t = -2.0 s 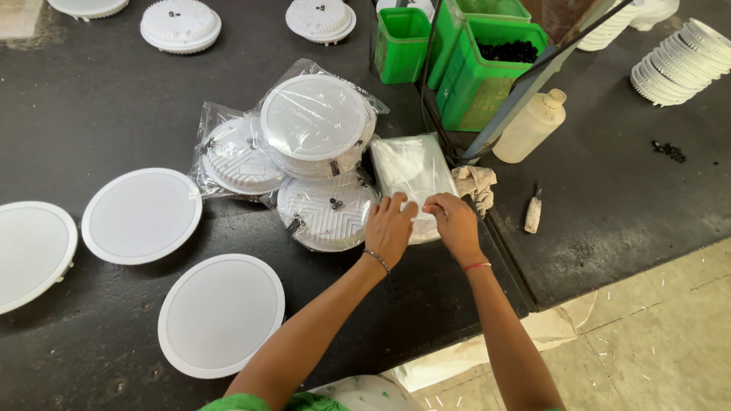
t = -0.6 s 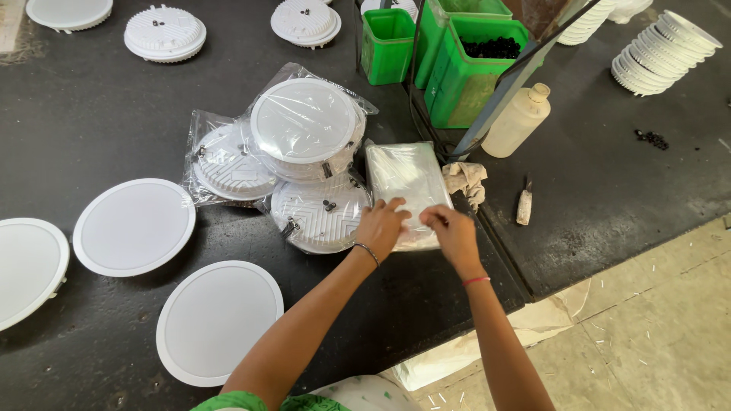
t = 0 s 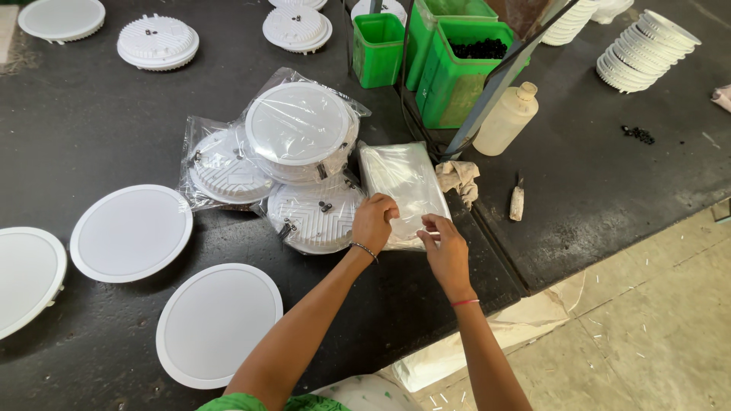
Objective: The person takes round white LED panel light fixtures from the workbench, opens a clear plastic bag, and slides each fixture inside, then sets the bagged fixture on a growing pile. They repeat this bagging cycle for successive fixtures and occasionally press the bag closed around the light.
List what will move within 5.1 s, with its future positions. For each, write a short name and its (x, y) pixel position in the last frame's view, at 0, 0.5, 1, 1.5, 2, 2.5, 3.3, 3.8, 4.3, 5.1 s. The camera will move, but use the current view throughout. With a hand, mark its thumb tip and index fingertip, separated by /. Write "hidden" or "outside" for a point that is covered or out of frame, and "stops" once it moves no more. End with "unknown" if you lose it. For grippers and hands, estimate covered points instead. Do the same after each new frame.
clear plastic bag: (403, 192) (403, 191) (476, 233) (469, 316) (331, 314) (132, 385) outside outside outside outside
left hand: (392, 211)/(394, 212) (402, 223)/(407, 218) (401, 217)/(407, 214) (480, 274)/(474, 217) (267, 252)/(267, 245) outside/(23, 380) outside outside outside outside/(44, 409)
right hand: (420, 231)/(424, 218) (420, 230)/(419, 229) (557, 237)/(549, 234) (463, 236)/(476, 226) (381, 240)/(380, 234) (166, 272)/(190, 286) outside outside outside outside/(75, 392)

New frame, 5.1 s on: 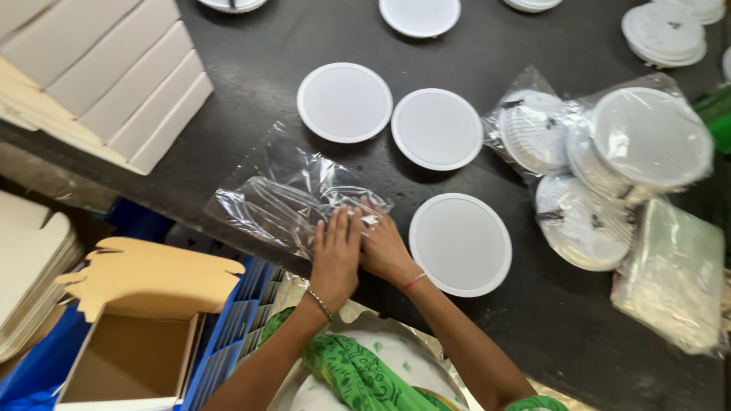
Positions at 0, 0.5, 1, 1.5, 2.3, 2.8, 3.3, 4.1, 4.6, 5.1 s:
round white LED panel light: (460, 244) (464, 240) (415, 257) (339, 222) (287, 190) (289, 187) (288, 180) (408, 280) (406, 277) (414, 282)
clear plastic bag: (297, 196) (292, 190) (299, 198) (293, 191) (280, 186) (299, 192) (297, 184) (402, 260) (403, 266) (412, 276)
left hand: (351, 258)/(355, 209) (357, 222)/(355, 207) (375, 224)/(372, 207) (362, 233)/(359, 210) (314, 232)/(319, 209) (247, 253)/(254, 190) (289, 217)/(299, 214) (377, 204)/(389, 202) (404, 207)/(406, 198) (422, 249)/(440, 242)
right hand: (350, 248)/(352, 209) (487, 286)/(475, 258) (474, 247)/(461, 248) (385, 234)/(375, 220) (332, 203)/(328, 199) (328, 204)/(330, 199) (358, 217)/(353, 215) (443, 246)/(429, 235) (428, 238)/(432, 238) (431, 237)/(431, 237)

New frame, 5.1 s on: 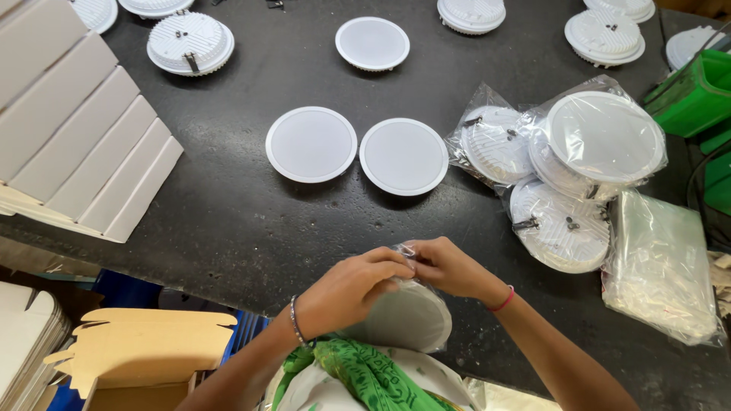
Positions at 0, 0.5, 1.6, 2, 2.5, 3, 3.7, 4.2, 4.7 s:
round white LED panel light: (397, 314) (393, 312) (606, 116) (591, 130) stops
clear plastic bag: (397, 306) (393, 307) (604, 116) (592, 128) stops
clear plastic bag: hidden hidden (696, 268) (696, 268) (711, 272) outside (489, 311) (335, 292) (308, 282)
left hand: (392, 283)/(409, 273) (402, 266)/(403, 261) (377, 270)/(382, 239) (441, 304)/(447, 281) (576, 355)/(586, 344) (613, 359)/(627, 309) (449, 260)/(437, 253) (280, 261)/(272, 255) (222, 252)/(248, 267)
right hand: (404, 267)/(405, 266) (411, 265)/(409, 264) (585, 162)/(595, 154) (537, 256)/(541, 254) (695, 323)/(707, 314) (682, 323)/(686, 322) (470, 285)/(467, 269) (403, 221)/(400, 221) (361, 196)/(357, 214)

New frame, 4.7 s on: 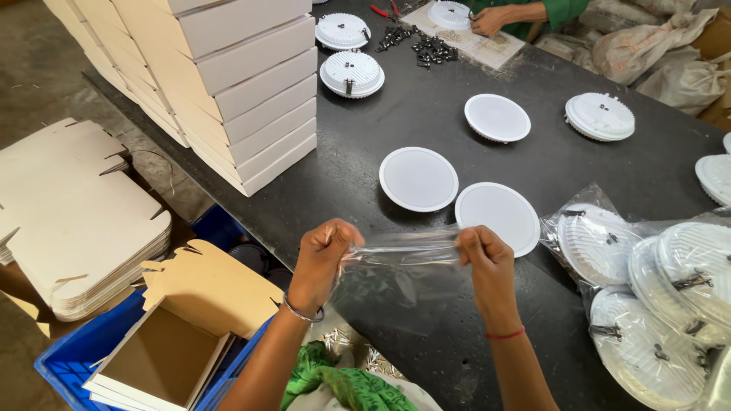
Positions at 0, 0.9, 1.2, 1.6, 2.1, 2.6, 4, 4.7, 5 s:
round white LED panel light: (418, 179) (418, 179) (418, 179) (418, 179) (418, 179) (418, 179) (464, 293) (376, 273) (389, 263)
clear plastic bag: (402, 280) (380, 214) (387, 237) (409, 288) (360, 241) (354, 234) (349, 234) (347, 235) (363, 230)
left hand: (345, 227)/(355, 248) (376, 292)/(407, 247) (405, 333)/(443, 292) (390, 302)/(398, 273) (315, 203)/(302, 188) (403, 298)/(404, 243) (405, 252)/(423, 233) (418, 272)/(431, 249) (414, 279)/(428, 248)
right hand: (468, 229)/(456, 244) (466, 283)/(460, 271) (394, 285)/(398, 247) (361, 272)/(393, 217) (374, 310)/(394, 251) (401, 289)/(402, 245) (524, 268)/(514, 264) (424, 281)/(420, 271) (431, 281)/(427, 275)

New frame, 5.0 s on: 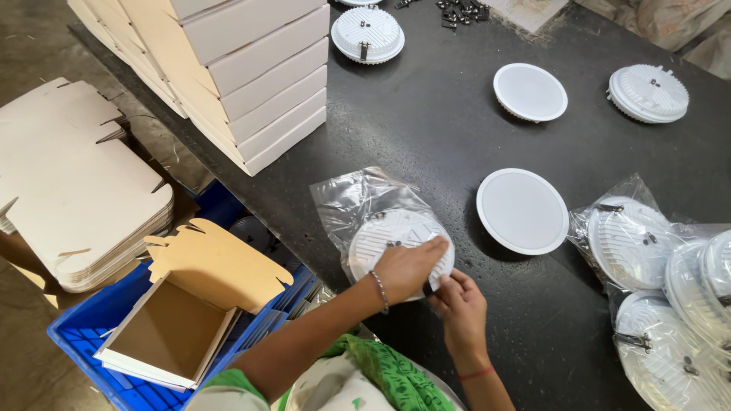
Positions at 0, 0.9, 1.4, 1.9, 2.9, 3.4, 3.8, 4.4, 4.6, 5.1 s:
round white LED panel light: (400, 251) (384, 213) (386, 209) (410, 251) (483, 380) (476, 374) (476, 372) (484, 363) (510, 330) (540, 295)
clear plastic bag: (375, 223) (380, 216) (385, 221) (457, 245) (483, 366) (478, 364) (477, 366) (487, 359) (509, 336) (541, 303)
left hand: (428, 276)/(445, 243) (405, 283)/(437, 257) (370, 260)/(394, 239) (414, 228)/(420, 220) (523, 322)/(520, 308) (520, 340)/(527, 321) (501, 333)/(520, 336) (530, 337)/(547, 307) (507, 313)/(500, 269) (523, 310)/(518, 282)
right hand: (446, 278)/(442, 269) (416, 253)/(417, 240) (415, 246)/(422, 231) (550, 271)/(539, 258) (514, 340)/(512, 330) (508, 333)/(509, 320) (511, 328)/(522, 327) (546, 339)/(539, 335) (594, 324)/(595, 318) outside

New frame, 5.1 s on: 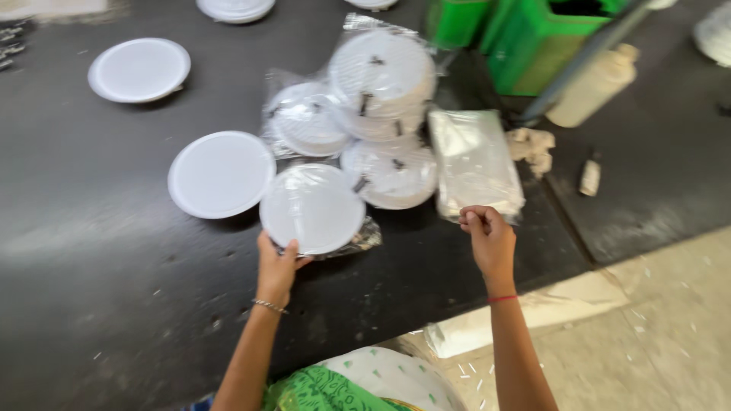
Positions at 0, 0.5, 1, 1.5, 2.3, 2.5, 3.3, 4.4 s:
clear plastic bag: (475, 163) (480, 160) (489, 157) (493, 151) (591, 215) (567, 256) (230, 332) outside
left hand: (293, 241)/(276, 225) (305, 228)/(270, 204) (468, 203)/(468, 179) (476, 189)/(474, 184) (462, 181)/(468, 178) (474, 183)/(479, 171) (152, 240)/(148, 235) outside
right hand: (470, 212)/(465, 210) (467, 199)/(474, 189) (465, 183)/(468, 184) (491, 185)/(491, 178) (693, 230)/(683, 222) (707, 208)/(695, 203) (288, 201)/(282, 194) outside

